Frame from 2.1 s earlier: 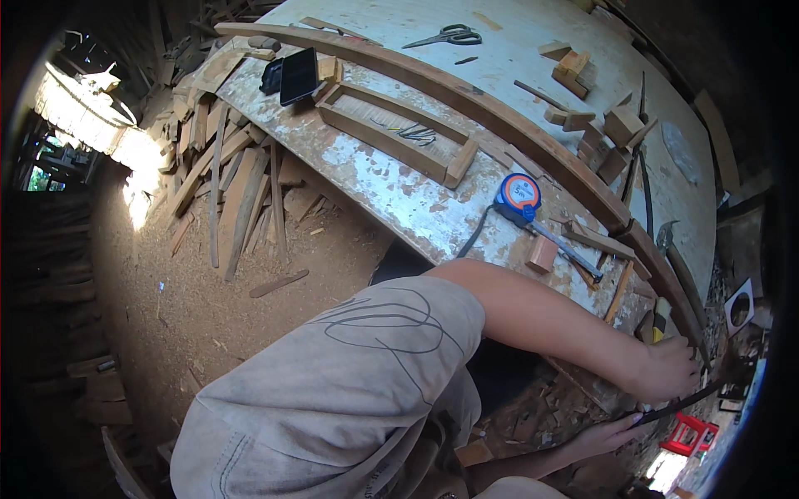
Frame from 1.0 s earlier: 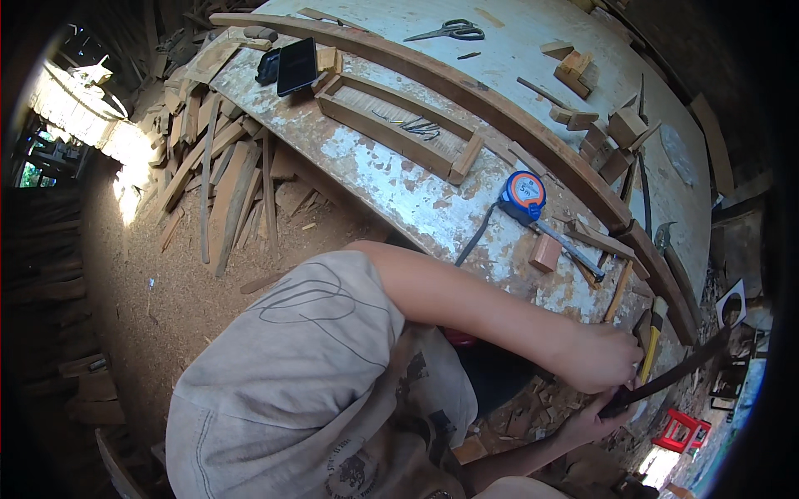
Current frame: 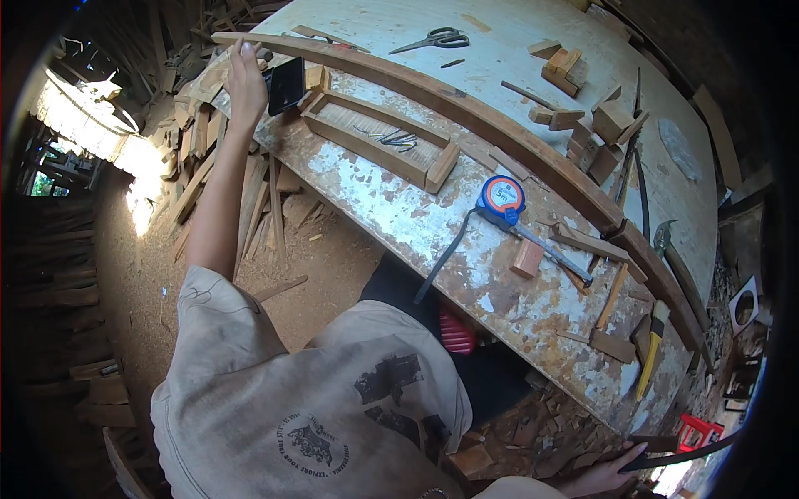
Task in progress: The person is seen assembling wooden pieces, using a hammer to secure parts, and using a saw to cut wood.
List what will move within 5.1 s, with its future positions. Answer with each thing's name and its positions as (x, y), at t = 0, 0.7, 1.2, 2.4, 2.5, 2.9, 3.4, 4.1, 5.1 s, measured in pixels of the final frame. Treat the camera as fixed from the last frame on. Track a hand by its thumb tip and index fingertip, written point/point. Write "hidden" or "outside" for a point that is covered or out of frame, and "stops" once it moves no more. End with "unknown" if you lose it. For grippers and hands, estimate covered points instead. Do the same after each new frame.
narrow dark hand saw: (680, 457) (674, 452) (638, 467) (622, 460) (624, 461) (642, 449) (642, 460) (634, 453) (602, 447)
small flat wood strip: (654, 443) (641, 443) hidden (642, 445) (642, 447) (645, 443) (638, 449) stops
left hand: (250, 48)/(246, 38) (606, 230)/(606, 219) (590, 459)/(586, 447) (647, 441)/(653, 434) (644, 441)/(648, 434) (646, 433)/(653, 429) (653, 439)/(656, 430) (649, 438)/(644, 430) (644, 439)/(641, 433)
right hand: (652, 439)/(653, 444) (637, 445)/(630, 444) (589, 460)/(598, 458) (583, 459)/(580, 450) (585, 458)/(580, 449) (608, 454)/(599, 448) (610, 455)/(601, 448) (608, 442)/(601, 441) (580, 432)/(577, 431)

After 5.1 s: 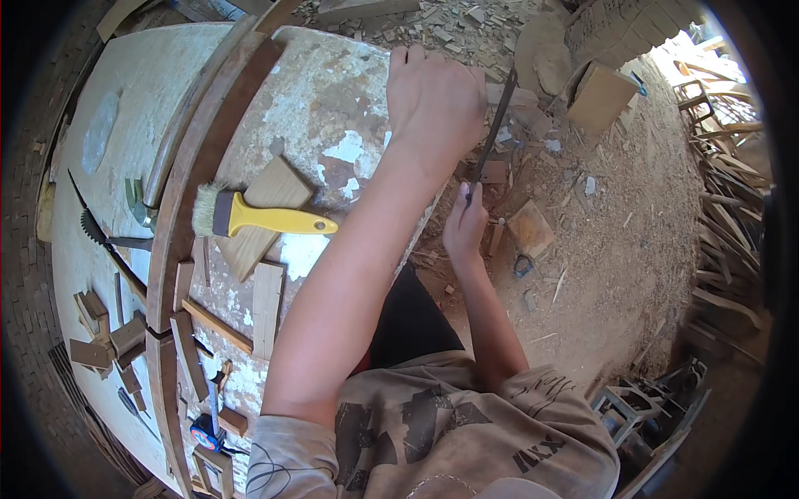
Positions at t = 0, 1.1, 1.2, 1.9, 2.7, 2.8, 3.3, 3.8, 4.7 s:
narrow dark hand saw: (494, 128) (517, 65) (514, 85) (495, 137) (494, 147) (492, 144) (489, 146) (500, 87) (500, 111)
right hand: (466, 180)/(468, 179) (477, 125)/(478, 132) (475, 142)/(474, 147) (463, 176)/(463, 180) (461, 189)/(458, 196) (465, 186)/(459, 193) (463, 195)/(452, 206) (481, 138)/(477, 155) (464, 160)/(459, 167)

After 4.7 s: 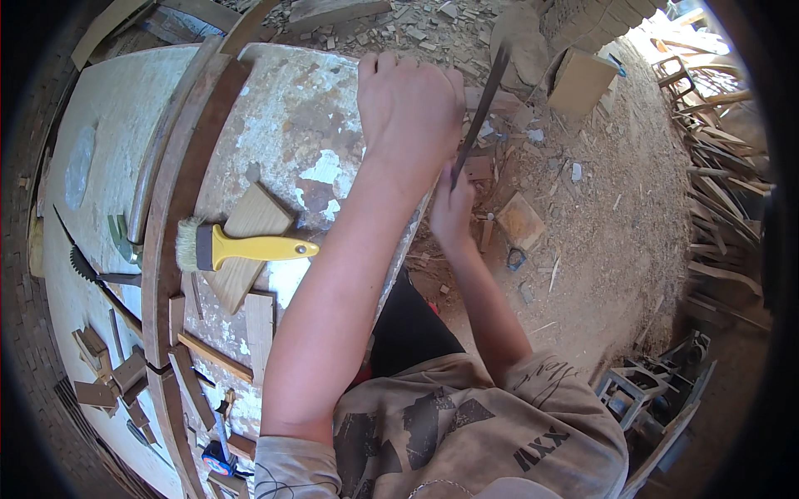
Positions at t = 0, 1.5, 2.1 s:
narrow dark hand saw: (482, 110) (475, 117) (487, 87)
right hand: (448, 164)/(444, 171) (460, 186)/(443, 180) (466, 163)/(449, 157)

